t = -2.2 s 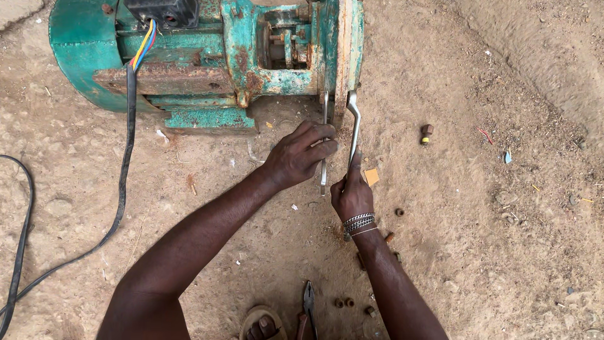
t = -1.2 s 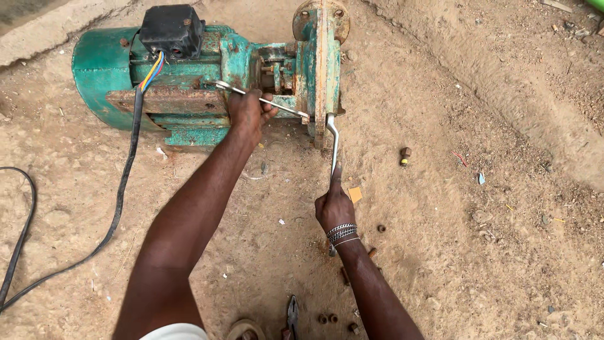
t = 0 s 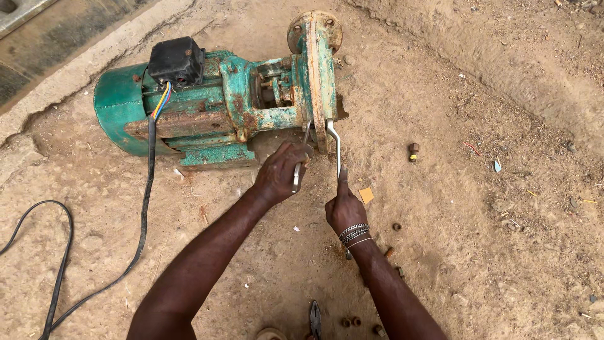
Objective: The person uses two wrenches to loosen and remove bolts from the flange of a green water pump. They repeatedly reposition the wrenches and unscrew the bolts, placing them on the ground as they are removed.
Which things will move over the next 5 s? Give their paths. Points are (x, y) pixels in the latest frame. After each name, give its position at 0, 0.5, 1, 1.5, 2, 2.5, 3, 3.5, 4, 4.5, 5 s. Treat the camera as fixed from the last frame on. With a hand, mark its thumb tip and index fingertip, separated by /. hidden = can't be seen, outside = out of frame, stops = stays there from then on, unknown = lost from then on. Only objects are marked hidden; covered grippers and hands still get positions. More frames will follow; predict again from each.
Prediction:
open-ended wrench: (302, 156) (281, 91) (259, 108) (282, 157) (296, 170) (276, 117) (268, 100) (231, 116) (295, 162) (288, 156) (277, 94)
rusty hex nut: (307, 128) (307, 128) (293, 131) (296, 131) (300, 132) stops
left hand: (306, 164)/(305, 154) (282, 83)/(281, 79) (245, 93)/(241, 93) (288, 151)/(286, 147) (301, 180)/(300, 174) (282, 118)/(284, 109) (257, 89)/(263, 90) (230, 109)/(236, 105) (304, 166)/(299, 159) (299, 147)/(295, 147) (272, 76)/(278, 82)
right hand: (334, 201)/(350, 169) (335, 204)/(350, 171) (328, 205)/(341, 172) (323, 206)/(340, 171) (327, 205)/(343, 172) (332, 207)/(349, 177) stops

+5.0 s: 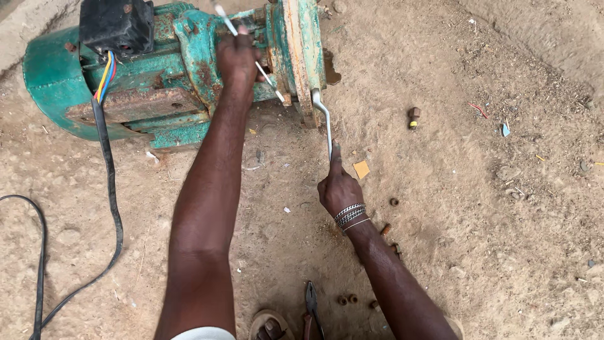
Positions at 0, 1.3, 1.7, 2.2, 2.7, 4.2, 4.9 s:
open-ended wrench: (252, 56) (274, 220) stops
left hand: (245, 31)/(253, 38) (293, 93)/(292, 95) (290, 86)/(285, 89) (282, 82)/(286, 111) (270, 71)/(277, 104) (281, 83)/(285, 90) (283, 81)/(293, 106)

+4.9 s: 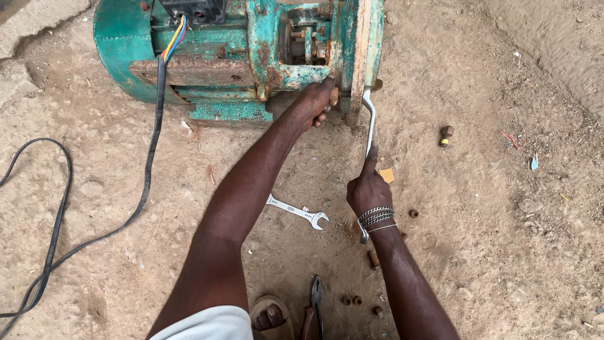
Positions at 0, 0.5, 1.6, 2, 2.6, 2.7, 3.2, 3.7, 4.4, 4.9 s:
offset ring wrench: (368, 162) (366, 163) (410, 170) (384, 184) (329, 185) (333, 181) (327, 175) (335, 174) (348, 220) (348, 220)
rusty hex nut: (334, 95) hidden (345, 107) (342, 112) (330, 67) (310, 54) (291, 63) (296, 74) hidden hidden
left hand: (328, 78)/(332, 104) (334, 80)/(335, 99) (355, 117)/(341, 85) (353, 128)/(343, 95) (347, 81)/(347, 52) (332, 67)/(331, 33) (314, 69)/(316, 42) (320, 80)/(321, 53) (374, 77)/(349, 35) (365, 87)/(344, 43)
right hand: (357, 180)/(382, 146) (356, 182)/(381, 148) (398, 178)/(421, 155) (377, 192)/(391, 167) (330, 188)/(337, 165) (329, 184)/(334, 159) (326, 174)/(337, 150) (331, 174)/(342, 152) (393, 93)/(378, 101) (376, 87)/(372, 95)

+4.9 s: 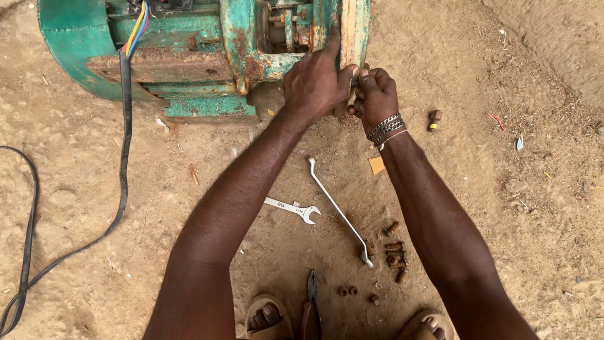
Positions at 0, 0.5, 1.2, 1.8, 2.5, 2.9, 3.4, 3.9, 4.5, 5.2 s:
open-ended wrench: (286, 207) (286, 207) (286, 207) (286, 207) (281, 205) (313, 168) (309, 159) (326, 158) (331, 159) (328, 154)
offset ring wrench: (340, 212) (340, 212) (340, 212) (340, 212) (336, 210) (342, 211) (341, 208) (342, 209) (340, 209) (352, 200)
bolt with dark threads and rusty head: (358, 79) hidden hidden (419, 200) (409, 222) stops
left hand: (352, 73)/(326, 26) (361, 70)/(331, 17) (359, 67)/(326, 19) (364, 223)/(368, 215) (260, 197)/(265, 193) (322, 161)/(321, 153) (322, 128)/(323, 131) (337, 111)/(339, 125) (334, 121)/(336, 127) (333, 116)/(329, 108)
right hand: (362, 72)/(359, 81) (370, 72)/(365, 81) (488, 139)/(477, 149) (410, 194)/(408, 194) (333, 211)/(334, 203) (334, 211)/(339, 204) (333, 210)/(341, 205) (334, 211)/(340, 207) (333, 210)/(336, 205) (341, 195)/(338, 190)

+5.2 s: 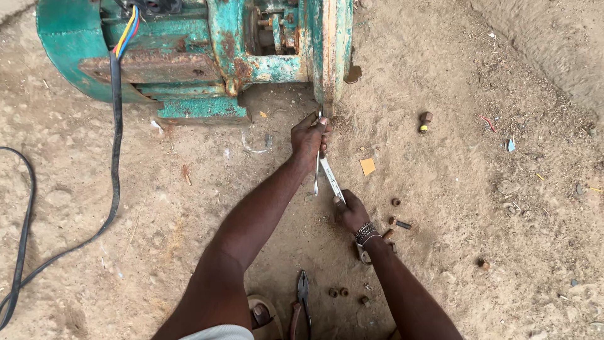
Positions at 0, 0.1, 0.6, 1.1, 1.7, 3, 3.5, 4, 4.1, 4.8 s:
open-ended wrench: (318, 155) (317, 154) (315, 154) (316, 154) (318, 153) (314, 151) (304, 143) (307, 149) (309, 152) (318, 152)
offset ring wrench: (342, 201) (349, 195) (352, 177) (348, 179) (352, 177) (345, 178) (345, 171) (370, 183) (364, 182) (355, 178)
left hand: (324, 119)/(321, 110) (324, 121)/(322, 111) (328, 120)/(323, 112) (330, 119)/(328, 111) (324, 122)/(320, 108) (324, 118)/(330, 112) (323, 121)/(331, 118) (326, 123)/(325, 105) stops
right hand: (333, 196)/(331, 192) (347, 191)/(338, 187) (342, 175)/(341, 169) (341, 180)/(342, 168) (344, 178)/(341, 170) (336, 204)/(363, 182) (343, 177)/(347, 173) (369, 185)/(374, 171) (366, 189)/(369, 169) (359, 182)/(363, 168)

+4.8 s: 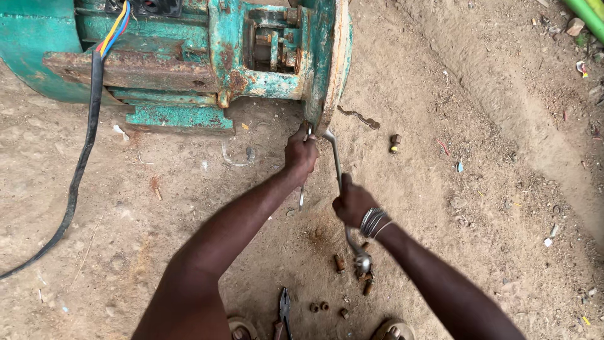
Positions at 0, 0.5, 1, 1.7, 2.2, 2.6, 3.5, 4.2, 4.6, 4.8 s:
open-ended wrench: (306, 170) (287, 162) (292, 163) (295, 171) (288, 160) (293, 172) (283, 162) (293, 167) stops
offset ring wrench: (342, 196) (343, 190) (368, 182) (365, 143) (324, 191) (354, 201) (330, 191) (373, 176) (360, 146) (338, 202)
left hand: (309, 136)/(304, 119) (304, 137)/(307, 129) (307, 137)/(314, 128) (306, 141)/(311, 130) (303, 136)/(306, 136) (303, 141)/(310, 130) (300, 137)/(308, 132) (309, 134)/(307, 120) (308, 134)/(306, 122) (306, 137)/(309, 129)
right hand: (339, 199)/(341, 185) (340, 174)/(347, 166) (346, 165)/(340, 161) (336, 137)/(338, 148) (321, 182)/(330, 169) (342, 181)/(341, 171) (326, 184)/(337, 161) (346, 160)/(343, 160) (335, 148)/(344, 153) (326, 174)/(333, 172)

